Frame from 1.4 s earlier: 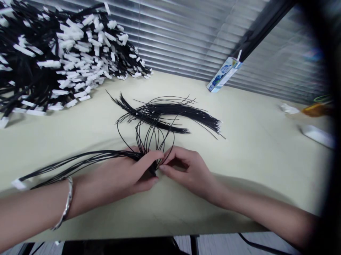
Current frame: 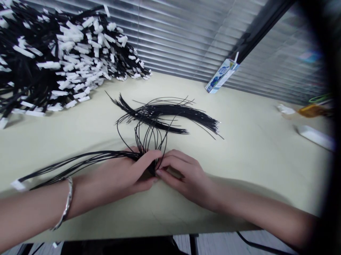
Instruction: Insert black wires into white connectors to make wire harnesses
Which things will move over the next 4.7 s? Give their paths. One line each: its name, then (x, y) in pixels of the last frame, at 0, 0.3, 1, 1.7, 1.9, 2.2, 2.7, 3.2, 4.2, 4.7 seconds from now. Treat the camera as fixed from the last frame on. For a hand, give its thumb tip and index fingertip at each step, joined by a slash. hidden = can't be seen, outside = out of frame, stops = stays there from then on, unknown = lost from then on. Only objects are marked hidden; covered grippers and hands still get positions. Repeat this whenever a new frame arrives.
single black wire: (167, 132) (168, 131) (171, 132) (174, 135) (172, 136) (175, 137) (172, 135) (170, 133) (171, 134) (174, 134)
right hand: (159, 171)/(158, 172) (159, 171)/(159, 173) (160, 171)/(161, 173) (161, 170)/(163, 173) (161, 170)/(164, 173) (161, 170)/(162, 172) (159, 167)/(161, 170) (160, 166)/(161, 169) (159, 169)/(165, 173) (180, 138)/(174, 137)

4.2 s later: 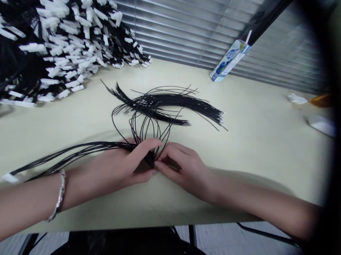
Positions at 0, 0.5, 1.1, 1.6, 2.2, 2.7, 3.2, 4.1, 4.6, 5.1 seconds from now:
single black wire: hidden hidden hidden (164, 124) (170, 132) (171, 130) (171, 130) (173, 129) stops
right hand: (158, 162)/(163, 166) (180, 129)/(174, 129) (204, 121)/(196, 123) (188, 135)/(185, 137) (161, 162)/(164, 162) (161, 160)/(167, 161) (161, 159)/(167, 160) (158, 161)/(166, 164) stops

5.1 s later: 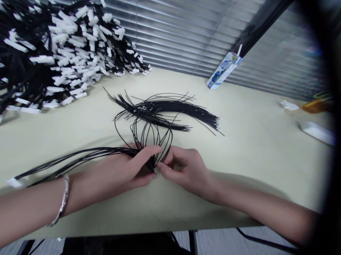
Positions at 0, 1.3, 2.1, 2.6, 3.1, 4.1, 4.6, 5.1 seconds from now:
right hand: (159, 166)/(167, 170) (157, 167)/(167, 169) (163, 158)/(164, 161) (160, 168)/(160, 167) (160, 165)/(164, 168) (159, 166)/(161, 169) stops

